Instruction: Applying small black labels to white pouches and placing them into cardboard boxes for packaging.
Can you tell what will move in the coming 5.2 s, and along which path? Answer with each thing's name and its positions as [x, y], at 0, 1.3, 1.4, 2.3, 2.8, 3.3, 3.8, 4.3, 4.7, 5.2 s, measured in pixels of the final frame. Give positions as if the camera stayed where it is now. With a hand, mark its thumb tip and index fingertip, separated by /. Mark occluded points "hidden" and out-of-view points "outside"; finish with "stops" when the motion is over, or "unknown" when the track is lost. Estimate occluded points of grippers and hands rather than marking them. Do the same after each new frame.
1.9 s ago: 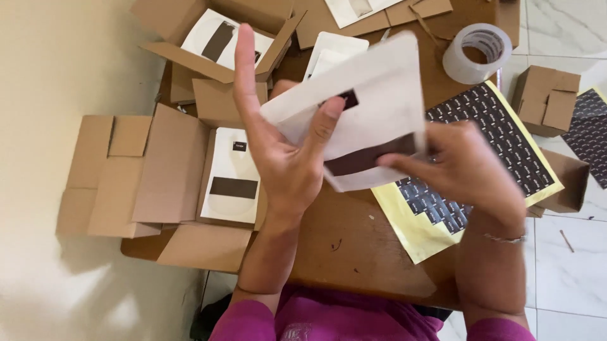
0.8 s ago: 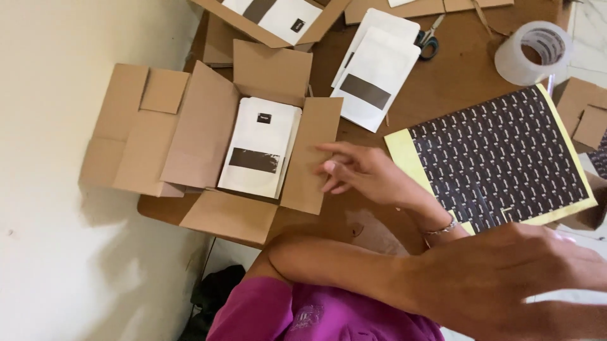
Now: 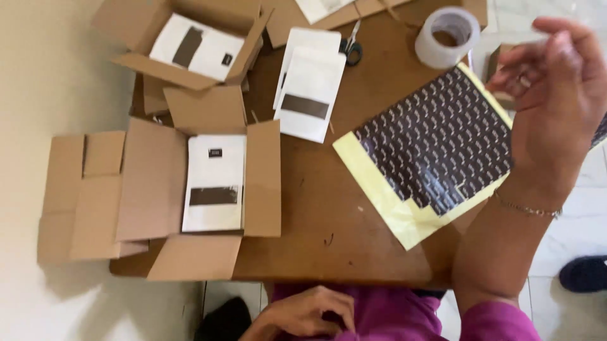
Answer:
yellow sheet of black labels: [429, 152] [443, 149] [443, 147] [424, 120] [422, 123] [401, 127] [390, 132] [388, 132] [392, 131] [386, 127]
left hand: [343, 334]/[353, 336] [378, 168]/[353, 117] [366, 162]/[354, 112] [367, 141]/[362, 122] [358, 128]/[352, 112] [354, 123]/[351, 108] [333, 109]/[341, 113] [331, 108]/[340, 115] [338, 115]/[340, 107] [334, 113]/[333, 104]
right hand: [555, 37]/[533, 29] outside/[602, 141] outside/[601, 133] [430, 50]/[429, 48] [468, 46]/[470, 38] [413, 72]/[417, 55] [344, 120]/[345, 102] [342, 123]/[341, 106] [348, 118]/[350, 99] [355, 118]/[356, 104]

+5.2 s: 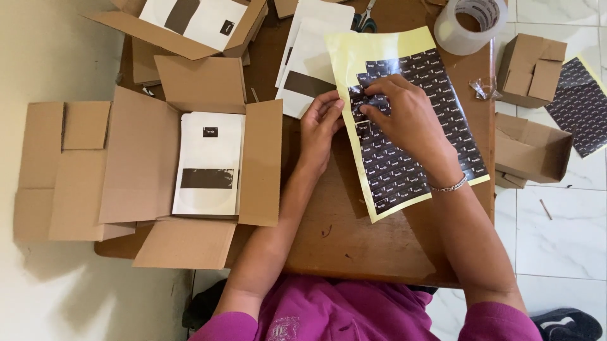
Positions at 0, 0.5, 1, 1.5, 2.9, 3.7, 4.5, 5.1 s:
yellow sheet of black labels: [406, 123] [404, 123] [403, 123] [405, 123] [433, 147] stops
white pouch with dark window: [311, 68] [311, 68] [311, 68] [311, 68] [331, 56] [418, 65] [449, 91] [414, 63]
small black label: [358, 94] [353, 98] [354, 97] [354, 100] [430, 41] outside outside [429, 102]
left hand: [342, 102]/[341, 92] [349, 108]/[334, 89] [349, 109]/[337, 90] [343, 101]/[347, 108] [316, 98]/[293, 60] [360, 101]/[353, 83] [415, 70]/[403, 55] [374, 56]/[372, 26]
right hand: [365, 109]/[367, 94] [363, 113]/[365, 98] [363, 103]/[365, 99] [363, 106]/[364, 104] [439, 47]/[444, 41] [466, 69]/outside [466, 65]/outside [457, 112]/[464, 105]

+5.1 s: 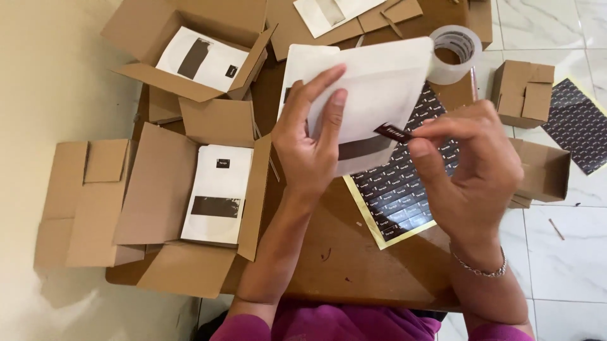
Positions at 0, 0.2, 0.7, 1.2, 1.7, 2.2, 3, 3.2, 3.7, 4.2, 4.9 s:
white pouch with dark window: [368, 104] [386, 110] [395, 107] [393, 115] [385, 113] [398, 116] [407, 118] stops
left hand: [344, 97]/[340, 74] [361, 105]/[360, 76] [367, 109]/[372, 92] [363, 110]/[378, 93] [357, 114]/[371, 89] [366, 122]/[377, 96] [371, 128]/[395, 105] [372, 131]/[396, 106] [378, 131]/[391, 110] [382, 133]/[389, 112] [384, 136]/[388, 116]
right hand: [415, 141]/[423, 134] [400, 137]/[410, 137] [409, 138]/[416, 133] [406, 135]/[414, 134] [399, 131]/[408, 132] [415, 124]/[422, 125] [422, 122]/[430, 126] [421, 124]/[429, 125] stops

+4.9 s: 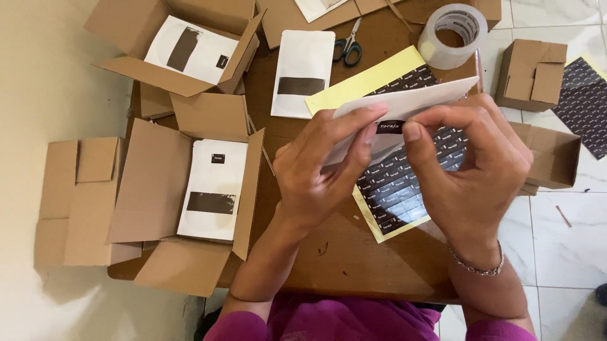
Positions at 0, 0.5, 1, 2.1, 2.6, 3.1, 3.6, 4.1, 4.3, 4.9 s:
white pouch with dark window: [396, 114] [397, 115] [399, 115] [390, 130] [380, 139] [380, 134] [373, 137] stops
small black label: [390, 127] [390, 126] [389, 127] [383, 132] [377, 119] [378, 119] [370, 125] [367, 128] [368, 120] [373, 125]
left hand: [371, 133]/[374, 112] [372, 134]/[373, 116] [372, 135]/[373, 118] [366, 140]/[364, 121] [350, 115]/[356, 85] [366, 126]/[335, 53] [348, 118]/[314, 41] [343, 114]/[300, 40] [360, 120]/[303, 37] [354, 125]/[312, 46]
right hand: [407, 118]/[419, 121] [406, 117]/[418, 120] [404, 115]/[419, 121] [398, 133]/[525, 41] [394, 112]/[466, 34] [390, 110]/[455, 39] [399, 104]/[443, 49] [393, 116]/[453, 51] [396, 108]/[446, 50] [371, 130]/[445, 48]

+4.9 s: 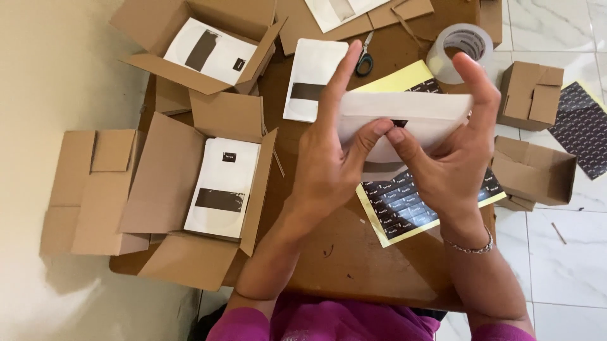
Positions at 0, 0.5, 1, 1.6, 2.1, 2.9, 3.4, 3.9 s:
white pouch with dark window: [396, 131] [400, 132] [393, 133] [332, 106] [403, 65] [394, 122] [395, 127] [390, 126]
small black label: [397, 123] [396, 123] [396, 123] [308, 88] [409, 2] [398, 107] [395, 111] [392, 108]
left hand: [384, 121]/[346, 48] [399, 131]/[361, 51] [382, 127]/[348, 44] [279, 90]/[224, 54] [369, 109]/[364, 90] [376, 112]/[376, 95] [372, 111]/[374, 98] [369, 113]/[368, 93]
right hand: [393, 129]/[466, 57] [403, 122]/[470, 64] [402, 120]/[456, 65] [365, 157]/[392, 167] [411, 121]/[421, 135] [402, 124]/[417, 94] [417, 121]/[436, 82] [401, 127]/[426, 80]

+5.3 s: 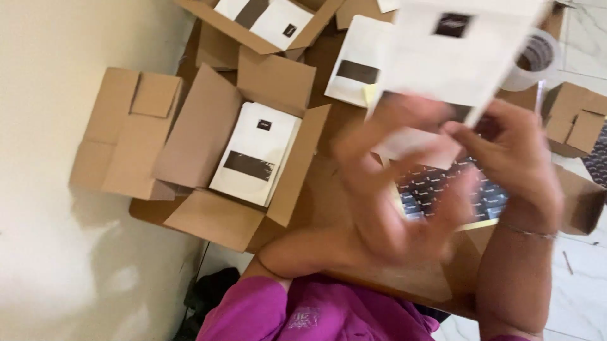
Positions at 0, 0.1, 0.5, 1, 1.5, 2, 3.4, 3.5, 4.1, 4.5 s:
white pouch with dark window: [444, 66] [374, 95] [261, 159] stops
white pouch with dark window: [360, 60] [360, 60] [360, 60] [360, 60] [373, 43] [436, 32] [507, 71] [516, 70] [516, 76] [515, 63]
small black label: [452, 25] [377, 47] [277, 130] stops
left hand: [446, 138]/[399, 136] [475, 141]/[424, 151] [538, 320]/[575, 303] [406, 68]/[397, 53] [364, 78]/[336, 45] [411, 54]/[392, 44] [465, 81]/[449, 112] [480, 91]/[470, 97] [459, 82]/[426, 115] [485, 114]/[460, 101]
right hand: [443, 131]/[448, 119] [391, 138]/[391, 129] [319, 175]/[313, 151] [442, 104]/[449, 87] [489, 92]/[487, 78] [490, 87]/[522, 53] [521, 84]/[524, 134] [487, 109]/[496, 104] [562, 80]/[565, 138] [477, 111]/[490, 136]

